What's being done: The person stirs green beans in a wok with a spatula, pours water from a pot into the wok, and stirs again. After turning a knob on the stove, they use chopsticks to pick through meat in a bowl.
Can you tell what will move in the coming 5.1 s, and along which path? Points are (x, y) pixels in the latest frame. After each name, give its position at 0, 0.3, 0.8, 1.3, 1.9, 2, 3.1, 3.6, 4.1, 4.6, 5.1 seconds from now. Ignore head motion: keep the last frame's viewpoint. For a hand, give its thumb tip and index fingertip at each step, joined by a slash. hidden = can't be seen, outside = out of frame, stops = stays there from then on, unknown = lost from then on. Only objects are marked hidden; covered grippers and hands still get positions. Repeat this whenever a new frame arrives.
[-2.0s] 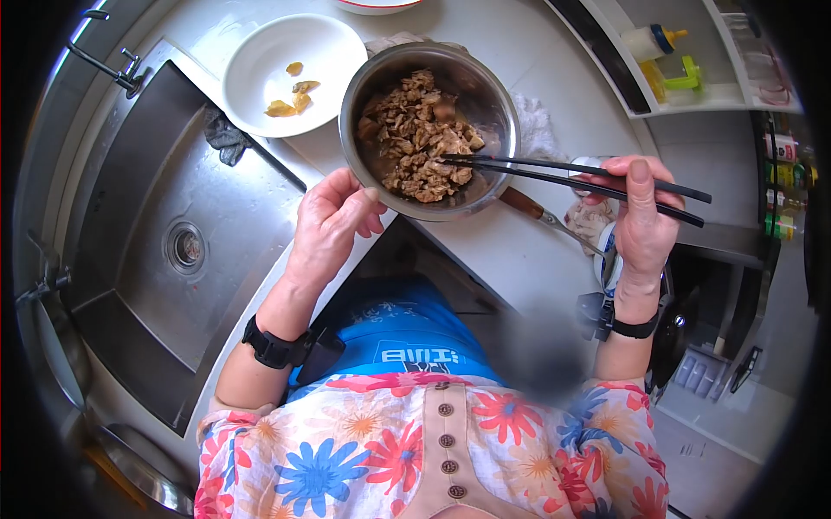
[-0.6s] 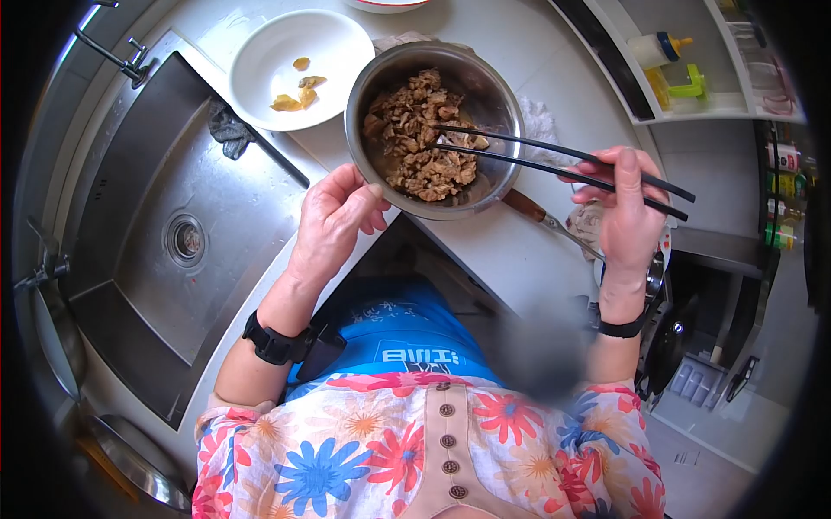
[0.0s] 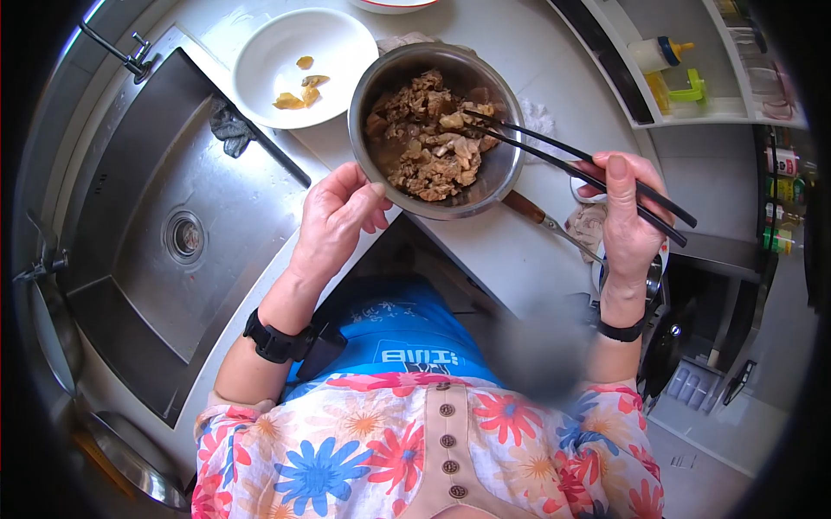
pair of black chopsticks: (578, 166) (563, 173) (531, 159) (543, 146) (576, 189) (536, 195) (528, 167) (567, 147) (532, 176) (524, 162) (527, 143)
yellow ginger slice: hidden hidden (393, 166) (403, 142) (307, 79) stops
right hand: (615, 165)/(601, 158) (608, 163)/(591, 157) (586, 136)/(561, 141) (616, 125)/(586, 127) (607, 158)/(588, 165) (543, 186)/(537, 186) (573, 149)/(547, 155) (641, 138)/(608, 138) (590, 149)/(562, 156) (563, 134)/(538, 144) (610, 132)/(577, 136)

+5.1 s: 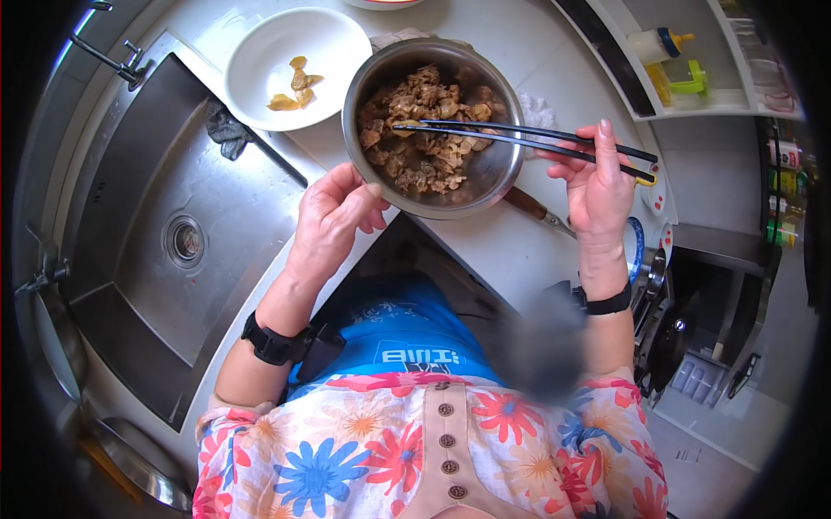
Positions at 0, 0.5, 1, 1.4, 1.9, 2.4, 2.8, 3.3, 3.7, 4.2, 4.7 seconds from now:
pair of black chopsticks: (526, 139) (528, 106) (523, 139) (556, 173) (520, 175) (564, 146) (560, 61) (508, 76) (586, 93) (554, 120) (601, 154)
yellow ginger slice: (405, 127) (379, 99) (281, 55) stops
yellow ginger slice: hidden hidden hidden (413, 153) (403, 156) (395, 124) (292, 79) stops
right hand: (612, 127)/(578, 130) (635, 92)/(591, 93) (578, 113)/(549, 117) (569, 152)/(555, 158) (515, 160)/(516, 161) (658, 136)/(616, 134) (653, 47)/(606, 47) (555, 26)/(531, 46) (647, 61)/(613, 70) (534, 93)/(525, 103) (625, 117)/(605, 130)

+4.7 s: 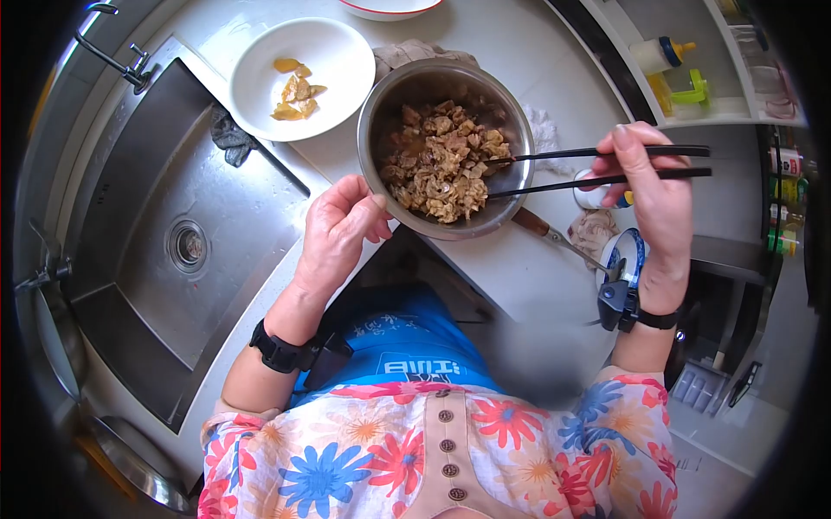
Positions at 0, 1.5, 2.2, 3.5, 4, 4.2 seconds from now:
pair of black chopsticks: (600, 169) (546, 156) (560, 166) (529, 238) (566, 254) (500, 229)
right hand: (623, 131)/(604, 144) (579, 135)/(555, 140) (588, 132)/(569, 143) (506, 235)/(512, 227) (573, 262)/(564, 253) (479, 228)/(487, 218)

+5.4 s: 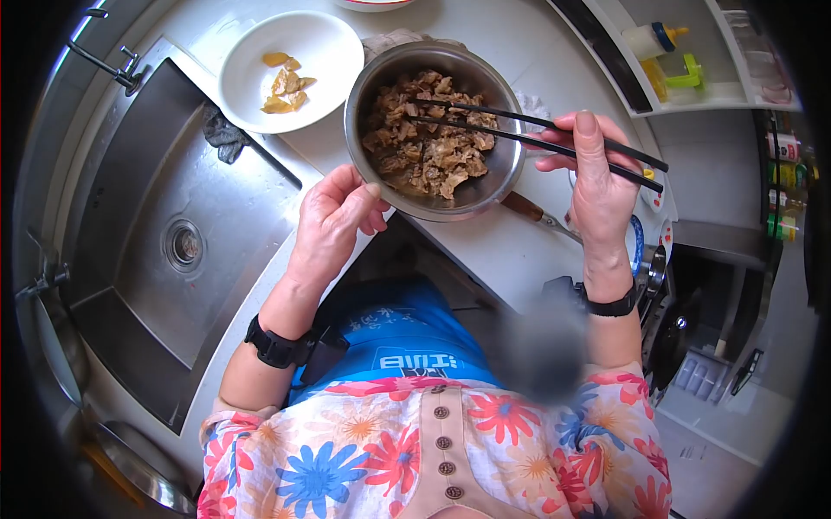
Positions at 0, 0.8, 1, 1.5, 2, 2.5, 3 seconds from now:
pair of black chopsticks: (543, 135) (553, 139) (552, 135) (581, 161) (545, 194) (573, 179) (633, 377)
right hand: (589, 120)/(563, 119) (615, 128)/(587, 129) (621, 126)/(591, 128) (633, 153)/(610, 155) (550, 183)/(549, 180) (642, 167)/(615, 169) (716, 244)/(705, 270)

